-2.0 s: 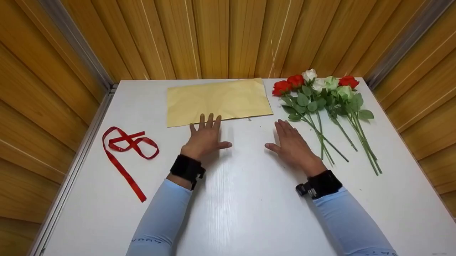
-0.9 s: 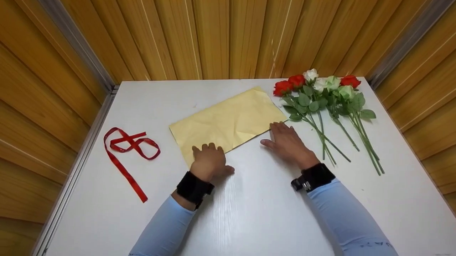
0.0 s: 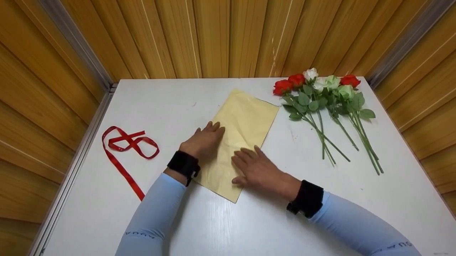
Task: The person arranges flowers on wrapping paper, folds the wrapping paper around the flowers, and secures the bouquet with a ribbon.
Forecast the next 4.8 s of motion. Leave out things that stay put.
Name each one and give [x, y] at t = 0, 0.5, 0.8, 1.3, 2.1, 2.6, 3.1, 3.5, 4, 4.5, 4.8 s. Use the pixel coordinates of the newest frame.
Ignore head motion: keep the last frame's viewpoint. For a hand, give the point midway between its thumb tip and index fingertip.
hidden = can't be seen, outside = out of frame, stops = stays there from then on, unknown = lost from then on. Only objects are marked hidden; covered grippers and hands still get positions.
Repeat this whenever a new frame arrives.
yellow and green wrapping paper: [235, 141] [230, 132] [238, 128] [239, 126] [244, 129] [239, 133] [214, 143] [208, 145] [233, 143] [241, 141] [240, 141]
left hand: [221, 137] [220, 147] [242, 158] [228, 135] [232, 135] [205, 108] [175, 112] [167, 114] [176, 142] [212, 150] [212, 151]
right hand: [238, 170] [258, 151] [269, 133] [290, 132] [279, 128] [252, 141] [219, 179] [240, 170] [274, 149] stops

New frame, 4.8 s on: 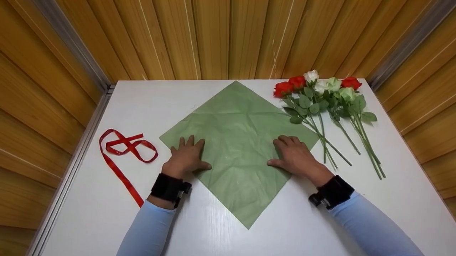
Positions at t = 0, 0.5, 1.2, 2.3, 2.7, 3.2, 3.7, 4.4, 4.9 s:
red rose: [311, 115] [311, 115] [311, 115] [256, 92] [233, 103] [231, 108] [225, 114] stops
left hand: [211, 155] [211, 156] [214, 157] [236, 132] [239, 131] [238, 131] [235, 134] [232, 135] [232, 136]
right hand: [275, 154] [283, 149] [330, 150] [261, 132] [242, 139] [241, 137] [253, 136] stops

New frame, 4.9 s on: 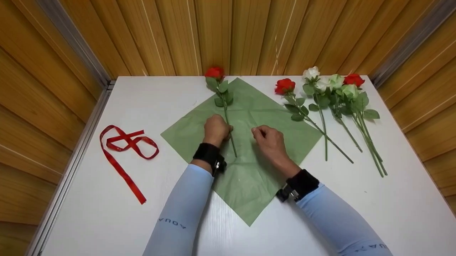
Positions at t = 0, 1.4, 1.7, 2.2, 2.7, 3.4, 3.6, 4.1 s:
long-stemmed white rose: [321, 112] [321, 112] [321, 112] [321, 112] [327, 103] [253, 102] [244, 106] [235, 110]
left hand: [233, 133] [229, 136] [233, 144] [233, 147] [233, 148] [236, 143] unknown
right hand: [258, 135] [312, 128] [329, 132] [329, 138] [338, 130] [256, 129] [247, 133] [241, 133]

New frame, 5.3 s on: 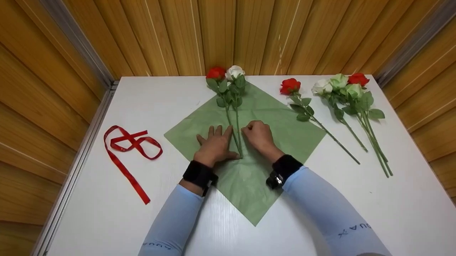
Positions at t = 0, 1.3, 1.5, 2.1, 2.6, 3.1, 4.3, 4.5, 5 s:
red rose: [316, 120] [316, 120] [317, 120] [316, 114] [272, 105] [250, 110] stops
right hand: [248, 133] [343, 144] [342, 144] [336, 135] [274, 129] [254, 134] [255, 133] [261, 129] [298, 132]

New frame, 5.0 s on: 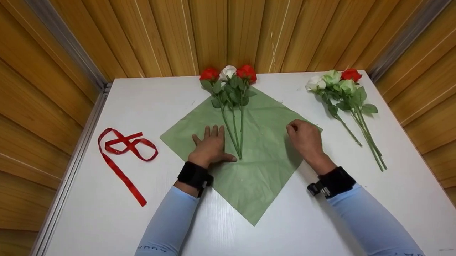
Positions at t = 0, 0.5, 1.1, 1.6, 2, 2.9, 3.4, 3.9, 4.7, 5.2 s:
short-stemmed white rose: [335, 113] [335, 113] [335, 113] [324, 113] [320, 112] [316, 111] stops
pale green rose: [359, 121] [359, 121] [359, 121] [359, 121] [359, 121] [353, 120] [346, 121] [338, 102] [256, 107] [250, 111]
pale green rose: [351, 109] [351, 109] [351, 109] [351, 109] [351, 109] [345, 111] [339, 111] stops
right hand: [293, 129] [334, 128] [351, 140] [338, 138] [334, 138] [353, 140] [357, 142] [341, 127] [260, 127] [254, 130]

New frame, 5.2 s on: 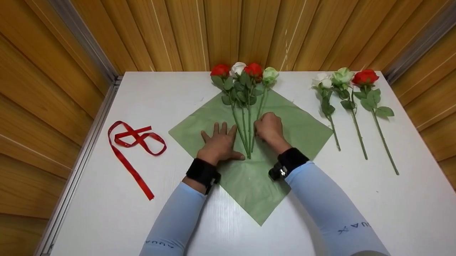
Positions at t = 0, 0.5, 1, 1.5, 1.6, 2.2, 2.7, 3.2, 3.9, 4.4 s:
pale green rose: [353, 112] [353, 112] [353, 112] [353, 112] [353, 112] [353, 112] [353, 112] [354, 113] [355, 99] [307, 83]
right hand: [264, 129] [262, 129] [276, 129] [307, 128] [316, 129] [345, 133] [361, 132] [365, 141] [362, 131] [311, 120]

